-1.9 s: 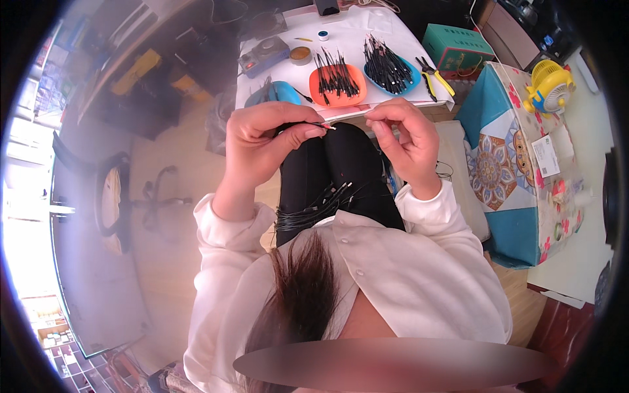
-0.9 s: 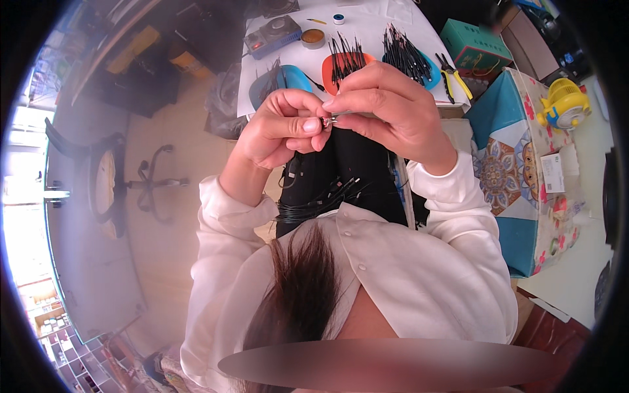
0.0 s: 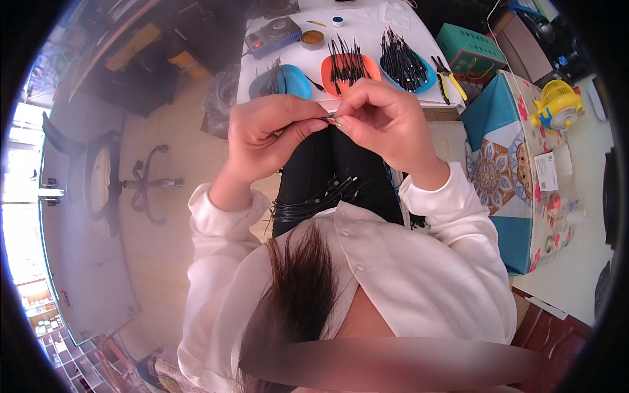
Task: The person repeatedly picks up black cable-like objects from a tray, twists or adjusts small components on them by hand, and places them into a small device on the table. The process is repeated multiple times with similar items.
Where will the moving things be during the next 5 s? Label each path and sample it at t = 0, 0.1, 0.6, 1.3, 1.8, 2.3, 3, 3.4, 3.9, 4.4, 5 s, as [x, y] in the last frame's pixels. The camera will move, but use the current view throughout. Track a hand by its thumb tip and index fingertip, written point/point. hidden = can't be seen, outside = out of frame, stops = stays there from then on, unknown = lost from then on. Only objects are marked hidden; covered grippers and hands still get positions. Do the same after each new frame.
black multi-connector cable: [323, 120] [324, 119] [310, 108] [309, 80] [255, 77] [262, 80] [262, 80] [246, 75] [236, 79] [246, 69] [263, 100]
left hand: [319, 124]/[321, 115] [319, 122]/[321, 114] [301, 107]/[310, 104] [303, 76]/[306, 75] [293, 40]/[293, 43] [303, 44]/[301, 47] [302, 45]/[299, 48] [267, 30]/[268, 34] [255, 31]/[257, 34] [253, 19]/[251, 22] [255, 44]/[269, 43]
right hand: [342, 125]/[343, 118] [342, 122]/[338, 117] [339, 111]/[338, 93] [339, 89]/[337, 81] [331, 142]/[331, 137] [332, 144]/[332, 137] [332, 144]/[332, 138] [333, 143]/[333, 137] [333, 144]/[333, 137] [335, 143]/[334, 136] [341, 154]/[339, 151]

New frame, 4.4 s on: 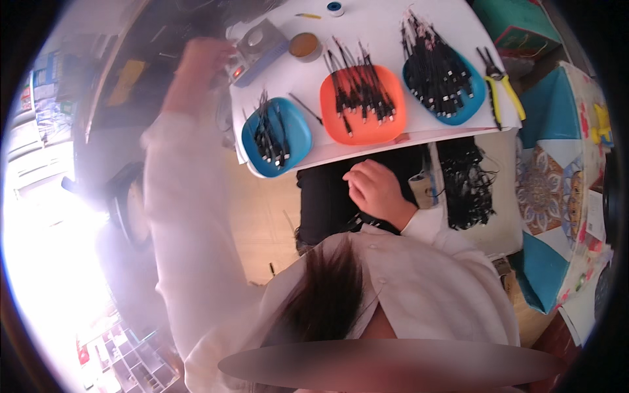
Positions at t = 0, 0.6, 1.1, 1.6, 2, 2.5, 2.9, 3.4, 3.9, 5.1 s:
black multi-connector cable: [236, 103] [226, 259] [318, 264] [311, 315] [311, 301] [435, 287] [445, 276] [513, 211] hidden hidden
short black connector cable: [342, 110] [342, 110] [342, 110] [342, 110] [342, 110] [342, 110] [342, 110] [342, 110] [342, 110] [361, 105]
left hand: [220, 39]/[221, 42] [180, 208]/[195, 198] [298, 296]/[282, 311] [299, 307]/[294, 322] [326, 300]/[312, 311] [398, 304]/[406, 309] [410, 288]/[411, 290] [271, 213]/[262, 205] [275, 184]/[274, 177] [283, 131]/[296, 129]
right hand: [354, 184]/[352, 178] [362, 196]/[359, 195] [374, 235]/[367, 232] [342, 320]/[330, 324] [366, 316]/[358, 292] [387, 269]/[384, 253] [405, 265]/[402, 250] [516, 204]/[507, 208] [448, 160]/[449, 158] [362, 94]/[375, 91]

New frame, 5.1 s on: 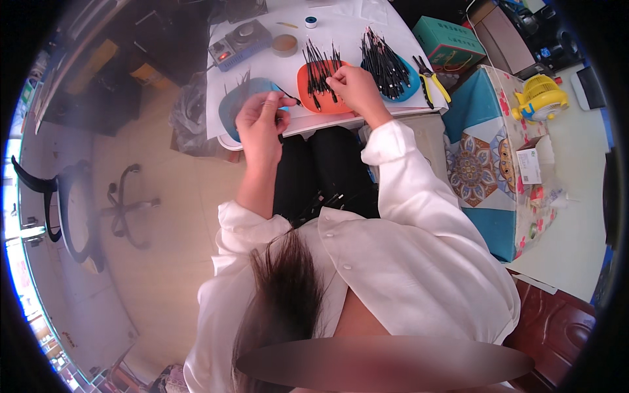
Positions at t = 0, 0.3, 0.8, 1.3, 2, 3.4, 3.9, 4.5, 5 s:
short black connector cable: [329, 86] [326, 108] [322, 105] [309, 167] [305, 225] [309, 244] [308, 240] [312, 249] [312, 251]
short black connector cable: hidden hidden [379, 68] [343, 124] [314, 196] [323, 214] stops
left hand: [273, 92]/[282, 94] [319, 85]/[326, 85] [317, 106]/[322, 104] [302, 141]/[311, 137] [308, 199]/[319, 194] [312, 217]/[319, 212] [312, 214]/[319, 210] [314, 219]/[322, 215] [319, 223]/[326, 210]
right hand: [328, 82]/[336, 82] [325, 117]/[329, 114] [377, 69]/[385, 71] [346, 140]/[346, 135] [334, 194]/[330, 183] [332, 201]/[324, 201] [328, 209]/[321, 202] [325, 211]/[320, 203] [326, 206]/[324, 198]

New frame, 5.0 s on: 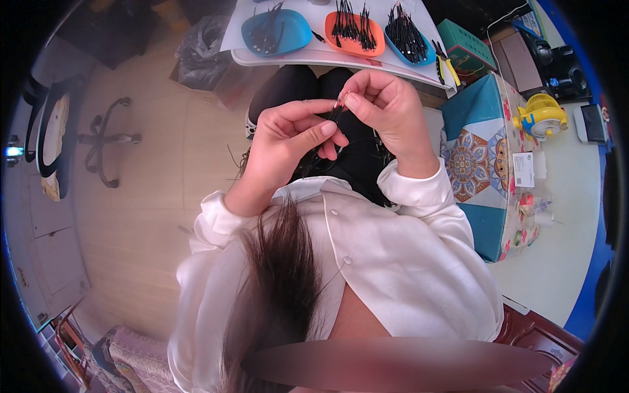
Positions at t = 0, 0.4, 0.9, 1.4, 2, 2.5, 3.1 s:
short black connector cable: [333, 114] [332, 115] [334, 121] [318, 130] [246, 180] [234, 103] [292, 107]
short black connector cable: [336, 116] [335, 117] [337, 122] [320, 130] [249, 185] [236, 106] [296, 108]
long black cable: hidden hidden hidden hidden [279, 150] [359, 179] [324, 146]
left hand: [330, 122]/[341, 111] [325, 118]/[337, 118] [330, 124]/[338, 123] [308, 134]/[314, 124] [232, 158]/[242, 157] [221, 97]/[231, 90] [297, 114]/[304, 107]
right hand: [344, 100]/[342, 96] [342, 104]/[339, 100] [341, 108]/[335, 104] [312, 113]/[283, 115] [293, 154]/[299, 147] [374, 187]/[372, 179] [318, 103]/[321, 97]

